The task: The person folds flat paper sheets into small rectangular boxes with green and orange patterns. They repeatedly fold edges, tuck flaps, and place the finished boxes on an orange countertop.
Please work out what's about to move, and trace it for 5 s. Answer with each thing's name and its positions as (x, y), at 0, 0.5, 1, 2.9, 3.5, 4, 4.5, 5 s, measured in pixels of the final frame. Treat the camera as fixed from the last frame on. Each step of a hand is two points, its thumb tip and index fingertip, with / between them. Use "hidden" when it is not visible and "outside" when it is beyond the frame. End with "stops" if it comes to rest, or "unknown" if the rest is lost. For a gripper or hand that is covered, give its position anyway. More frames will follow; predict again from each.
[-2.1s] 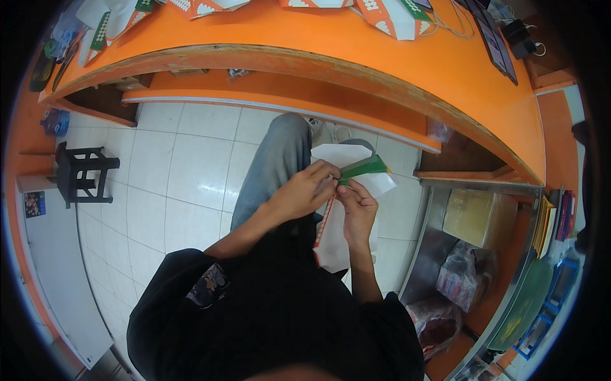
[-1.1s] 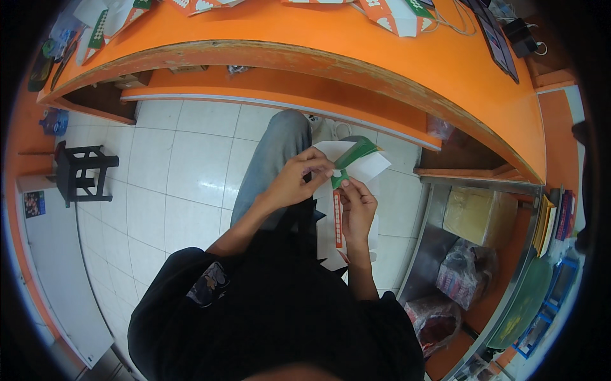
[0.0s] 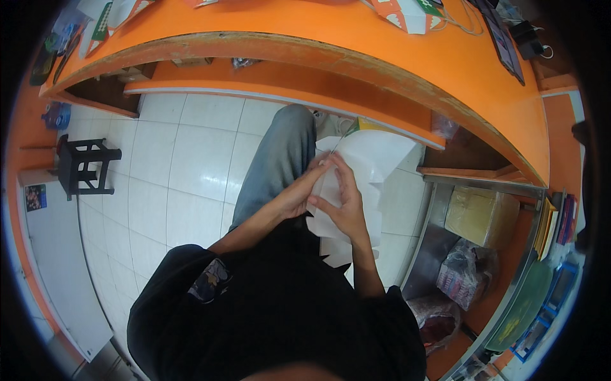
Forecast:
green, orange and yellow paper box: (355, 164) (352, 145) (384, 181) (348, 137) (356, 138) (288, 181) (282, 170) (314, 145)
left hand: (328, 171)/(331, 162) (317, 162)/(317, 154) (327, 184)/(339, 170) (311, 160)/(312, 152) (336, 201)/(338, 189) (339, 187)/(342, 182) (335, 188)/(332, 182) (334, 193)/(335, 185)
right hand: (311, 197)/(335, 156) (316, 196)/(321, 190) (338, 187)/(337, 183) (359, 184)/(372, 170) (355, 193)/(361, 194) (347, 189)/(348, 184) (340, 188)/(338, 187) (328, 192)/(335, 178)

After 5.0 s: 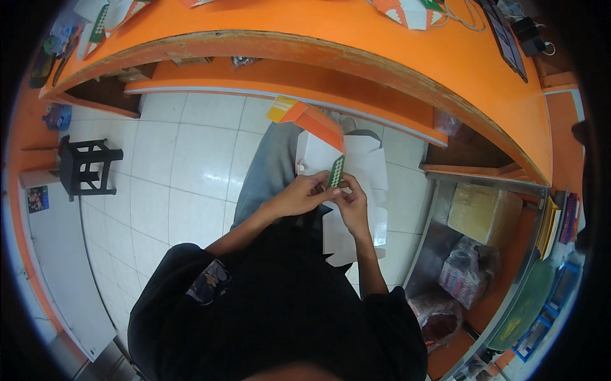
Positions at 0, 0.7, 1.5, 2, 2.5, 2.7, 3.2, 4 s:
green, orange and yellow paper box: (315, 143) (295, 149) (304, 150) (296, 145) (297, 151) (296, 154) (277, 153) (290, 141)
left hand: (335, 192)/(336, 183) (335, 154)/(320, 138) (334, 185)/(335, 163) (321, 157)/(319, 142) (326, 162)/(325, 142) (321, 162)/(320, 148) (304, 170)/(306, 156) (317, 164)/(317, 149)
right hand: (329, 191)/(336, 177) (317, 190)/(331, 177) (333, 169)/(338, 166) (341, 160)/(343, 155) (333, 152)/(335, 150) (327, 152)/(328, 151) (317, 173)/(317, 161) (308, 180)/(319, 152)

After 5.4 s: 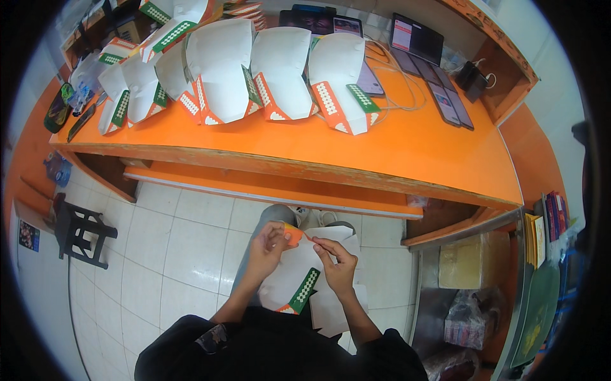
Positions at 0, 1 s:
green, orange and yellow paper box: (289, 270) (292, 282)
left hand: (289, 236)/(286, 231) (301, 251)/(299, 242)

